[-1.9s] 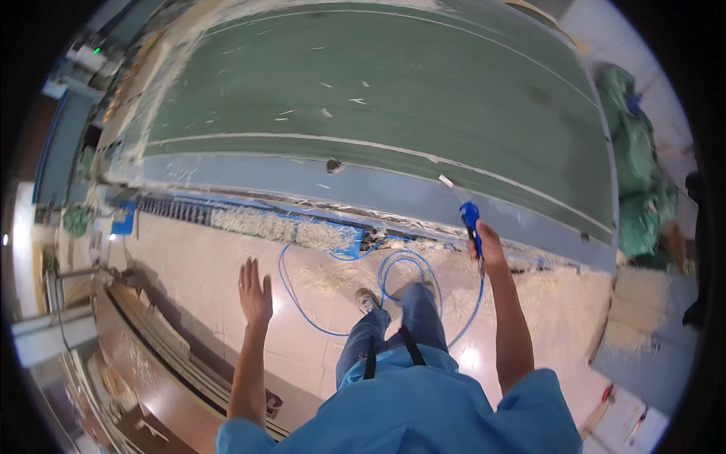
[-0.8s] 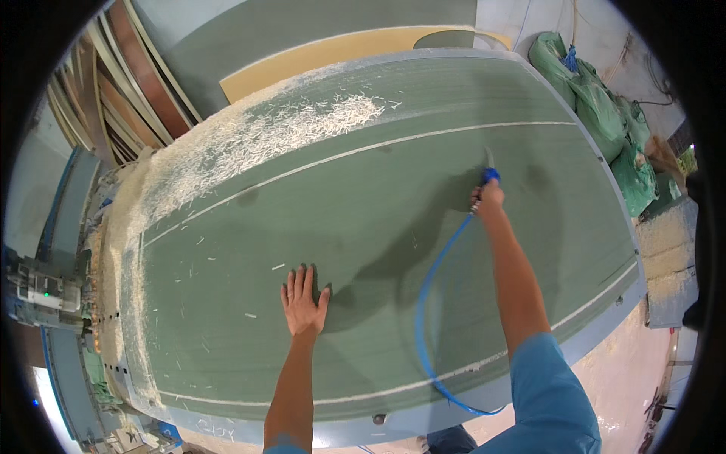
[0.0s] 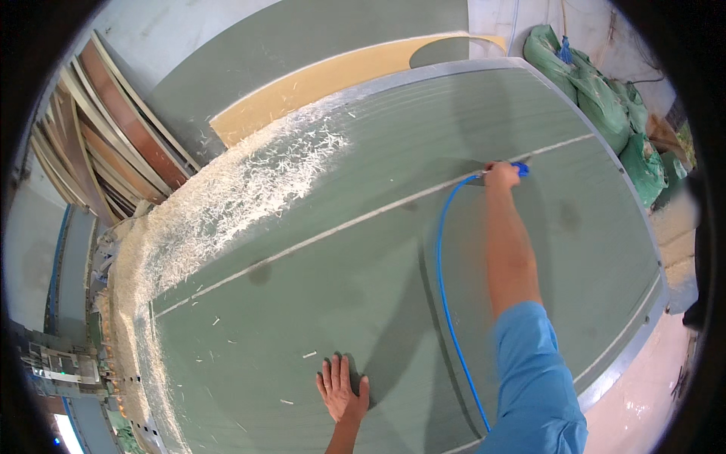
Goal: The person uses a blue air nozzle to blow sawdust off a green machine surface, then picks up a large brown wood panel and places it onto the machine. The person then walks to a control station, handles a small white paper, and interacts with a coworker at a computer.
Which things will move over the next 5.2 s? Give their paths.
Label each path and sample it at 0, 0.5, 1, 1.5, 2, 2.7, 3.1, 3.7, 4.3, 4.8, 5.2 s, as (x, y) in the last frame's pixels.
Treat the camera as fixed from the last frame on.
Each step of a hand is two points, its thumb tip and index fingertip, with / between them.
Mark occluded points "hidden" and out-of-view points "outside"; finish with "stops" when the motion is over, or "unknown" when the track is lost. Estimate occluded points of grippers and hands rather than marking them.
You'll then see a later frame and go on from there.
blue air nozzle gun with hose: (518, 170) (355, 237) (548, 300) outside outside (361, 447) (299, 397) (274, 250) (322, 204) (257, 231) (245, 304)
left hand: (364, 379)/(343, 358) (367, 376)/(345, 355) (369, 369)/(353, 349) outside outside outside (263, 416)/(251, 399) (260, 394)/(247, 374) unknown
right hand: (498, 156)/(494, 159) (361, 222)/(371, 231) (549, 300)/(551, 316) outside outside (369, 453)/outside (310, 401)/(316, 404) (275, 250)/(280, 261) (320, 203)/(309, 216) (256, 227)/(262, 237) (245, 301)/(257, 309)

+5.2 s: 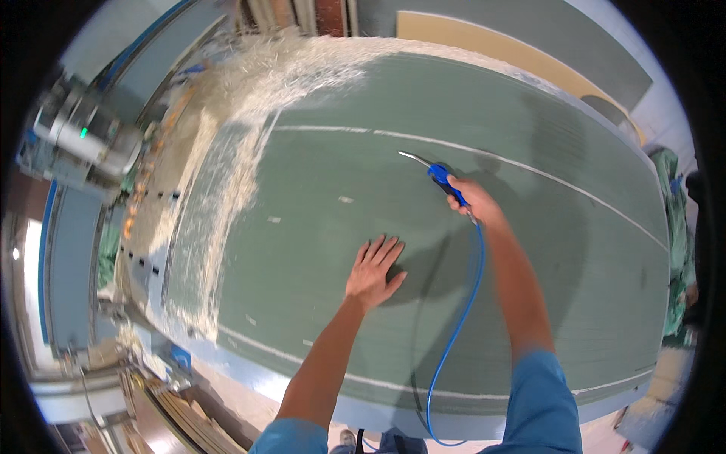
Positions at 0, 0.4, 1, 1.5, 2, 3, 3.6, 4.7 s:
blue air nozzle gun with hose: (442, 178) (446, 312) (360, 401) (276, 354) (343, 304) (415, 146) (379, 104) (300, 154)
left hand: (402, 272)/(401, 244) (358, 357)/(352, 335) (275, 449)/(262, 438) (268, 444)/(256, 431) (237, 398)/(227, 381) (272, 274)/(265, 247) (272, 281)/(267, 253) (270, 269)/(265, 246)
right hand: (448, 176)/(450, 191) (455, 315)/(459, 323) (365, 406)/(367, 411) (278, 354)/(287, 361) (334, 303)/(325, 314) (394, 140)/(376, 150) (375, 100)/(363, 109) (303, 150)/(307, 163)

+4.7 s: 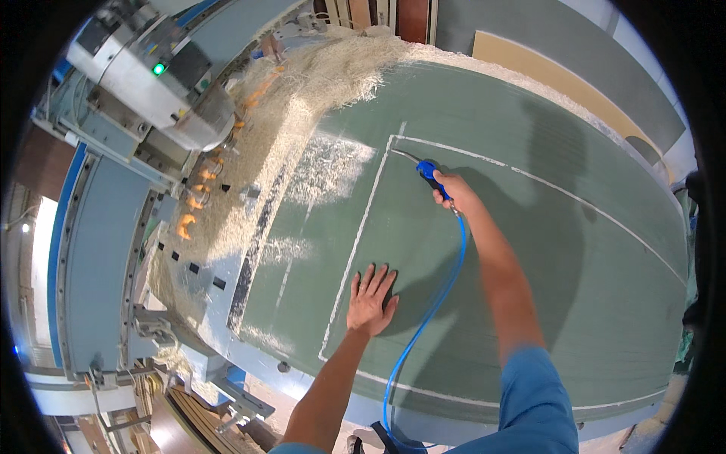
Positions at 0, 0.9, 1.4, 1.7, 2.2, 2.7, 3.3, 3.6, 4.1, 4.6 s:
blue air nozzle gun with hose: (429, 174) (407, 158) (434, 145) (419, 164) (428, 313) (476, 429) outside outside outside outside
left hand: (395, 298)/(392, 272) (386, 313)/(383, 289) (386, 316)/(382, 290) (387, 312)/(384, 288) (364, 358)/(356, 337) outside/(319, 453) outside outside outside outside
right hand: (434, 170)/(436, 185) (412, 157)/(411, 168) (437, 144)/(432, 156) (423, 160)/(424, 173) (437, 316)/(445, 324) (480, 435)/(481, 439) outside outside outside outside

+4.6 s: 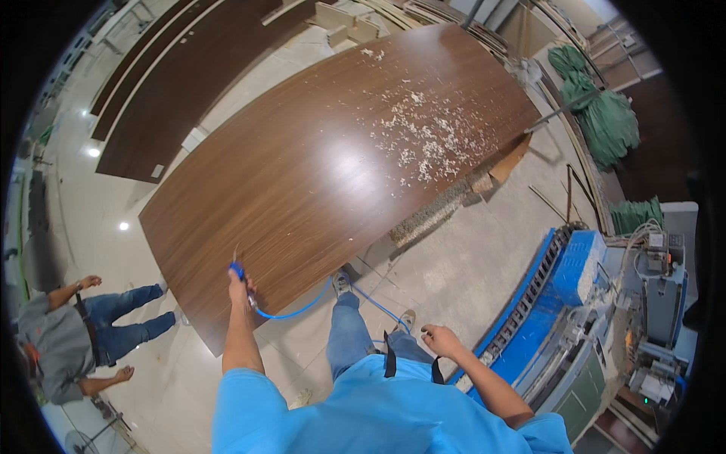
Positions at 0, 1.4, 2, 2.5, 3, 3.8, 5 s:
blue air nozzle gun with hose: (237, 271) (371, 167) (435, 147) (363, 151) (416, 92) (495, 227) (494, 287)
large brown wood panel: (323, 165) (323, 165) (323, 165) (323, 165) (323, 165) (323, 165) (409, 119)
left hand: (228, 269)/(246, 276) (374, 157)/(369, 179) (441, 139)/(432, 158) (366, 141)/(378, 157) (422, 84)/(428, 102) (508, 228)/(495, 229) (561, 223)/(560, 224)
right hand: (422, 337)/(422, 330) (498, 268)/(494, 268) (503, 283)/(499, 285) (526, 290)/(522, 293) (541, 235)/(537, 237) (557, 187)/(556, 190) (497, 77)/(497, 80)

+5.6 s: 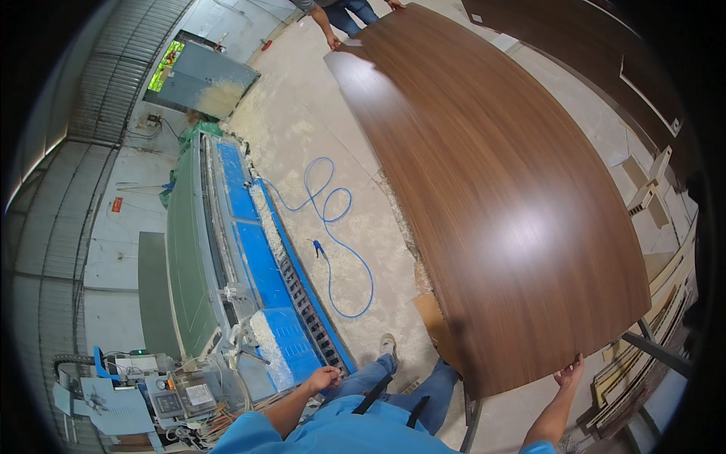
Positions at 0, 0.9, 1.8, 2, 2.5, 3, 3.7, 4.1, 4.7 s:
large brown wood panel: (510, 199) (483, 189) (335, 174) (290, 171) (264, 156) (234, 150) (199, 187) (201, 191) (197, 208)
left hand: (338, 370)/(339, 373) (359, 375)/(363, 375) (298, 283)/(327, 280) (272, 272)/(293, 264) (246, 240)/(270, 239) (239, 215)/(254, 212) (205, 232)/(215, 233) (211, 238)/(220, 237) (212, 253)/(221, 251)
right hand: (583, 352)/(572, 356) (534, 347)/(527, 347) (335, 290)/(338, 294) (392, 238)/(400, 237) (390, 156)/(397, 176) (305, 124)/(321, 135) (252, 154)/(262, 164) (243, 157)/(256, 164) (228, 168)/(241, 173)

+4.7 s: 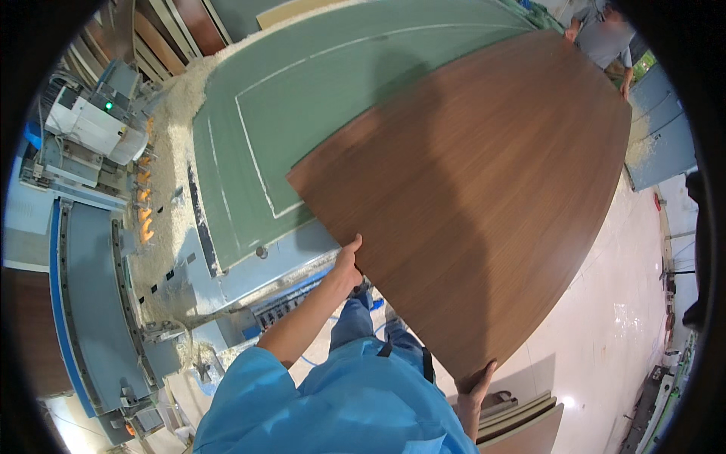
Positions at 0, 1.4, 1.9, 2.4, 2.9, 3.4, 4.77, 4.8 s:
large brown wood panel: (482, 182) (414, 154) (350, 126) (382, 104) (402, 103) (410, 105) (427, 90) (428, 90)
left hand: (361, 233)/(369, 238) (339, 247)/(345, 245) (234, 150)/(243, 160) (236, 154)/(239, 162) (237, 151)/(240, 156) (235, 154)/(233, 163) (242, 151)/(238, 161) (242, 150)/(238, 161)
right hand: (497, 364)/(485, 348) (438, 329)/(434, 366) (261, 239)/(262, 250) (366, 283)/(374, 291) (439, 289)/(439, 297) (441, 317)/(439, 325) (443, 153)/(460, 154) (443, 153)/(460, 154)

